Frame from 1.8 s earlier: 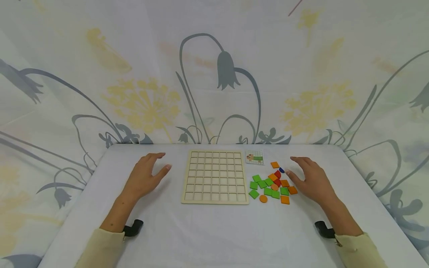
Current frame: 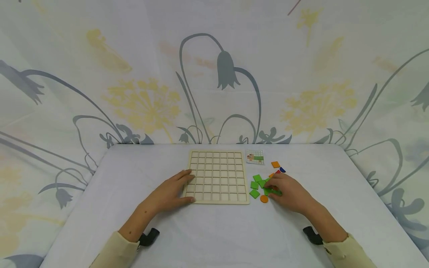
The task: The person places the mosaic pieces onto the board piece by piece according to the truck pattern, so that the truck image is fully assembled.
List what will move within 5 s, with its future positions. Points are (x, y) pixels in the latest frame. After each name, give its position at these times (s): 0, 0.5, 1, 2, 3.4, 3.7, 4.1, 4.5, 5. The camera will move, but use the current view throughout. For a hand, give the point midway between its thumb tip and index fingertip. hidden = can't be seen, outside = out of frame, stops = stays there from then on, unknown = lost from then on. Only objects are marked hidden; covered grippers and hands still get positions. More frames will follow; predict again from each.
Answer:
green square tile: (267, 191) (267, 192) (267, 192) (247, 180) (241, 180) stops
green square tile: (254, 185) (254, 185) (254, 185) (254, 185) (254, 185) (254, 185) (253, 184) (253, 184) (248, 175)
right hand: (268, 192) (268, 193) (268, 191) (248, 177) (250, 177) (255, 184) (254, 184) (254, 184) (249, 172)

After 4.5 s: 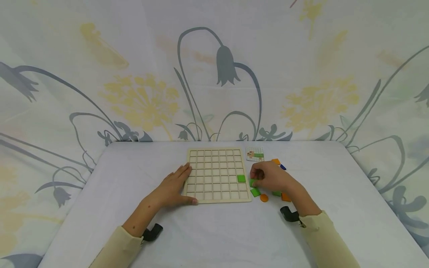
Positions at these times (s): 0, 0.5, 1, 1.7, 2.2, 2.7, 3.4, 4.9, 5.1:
green square tile: (253, 182) (248, 173) (240, 169) stops
green square tile: (258, 176) (258, 176) (258, 176) (258, 176) (258, 176) (257, 175) (251, 172) (233, 179) (233, 179)
right hand: (254, 182) (250, 170) (241, 166) (241, 168) (254, 169) (257, 175) (254, 170) (239, 173) (249, 171)

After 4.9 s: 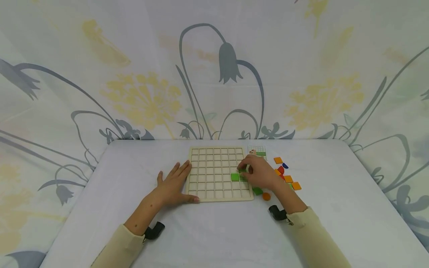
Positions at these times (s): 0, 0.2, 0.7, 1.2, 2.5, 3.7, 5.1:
green square tile: hidden hidden (264, 180) (262, 180) (234, 168) stops
right hand: (241, 172) (251, 170) (265, 180) (264, 178) (237, 165) (239, 169) (259, 186)

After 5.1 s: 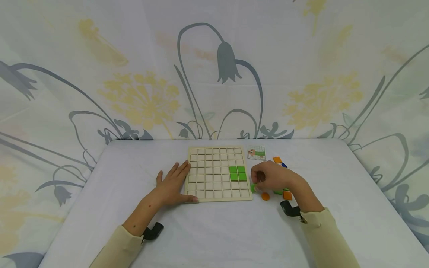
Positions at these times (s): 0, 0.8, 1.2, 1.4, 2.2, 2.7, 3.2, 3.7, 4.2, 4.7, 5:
green square tile: (255, 188) (233, 174) (227, 173) (226, 175) stops
green square tile: hidden hidden (271, 177) (271, 177) (271, 177) (270, 177) (270, 177) (267, 177) (255, 171) (239, 167) (233, 166)
right hand: (258, 185) (236, 173) (230, 172) (228, 173) (232, 173) (259, 168) (270, 176) (267, 175) (254, 171) (241, 166) (234, 163)

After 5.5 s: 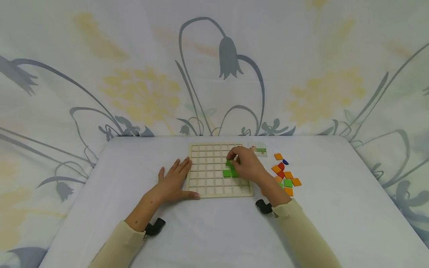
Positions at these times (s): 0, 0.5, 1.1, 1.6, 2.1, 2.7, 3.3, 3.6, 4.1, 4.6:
right hand: (230, 160) (227, 162) (228, 164) (232, 164) (234, 164) (235, 164) (240, 164) (255, 169) (278, 185) (278, 186)

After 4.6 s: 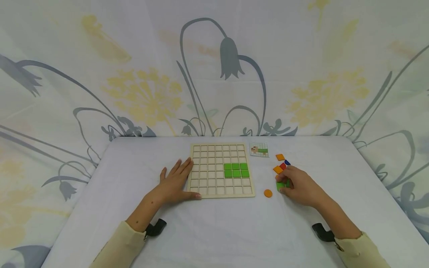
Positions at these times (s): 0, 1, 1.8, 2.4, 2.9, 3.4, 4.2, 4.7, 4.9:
green square tile: (281, 186) (258, 177) (225, 172) (220, 175) stops
right hand: (279, 186) (260, 178) (226, 169) (221, 171) (225, 168) (261, 172) (290, 182) stops

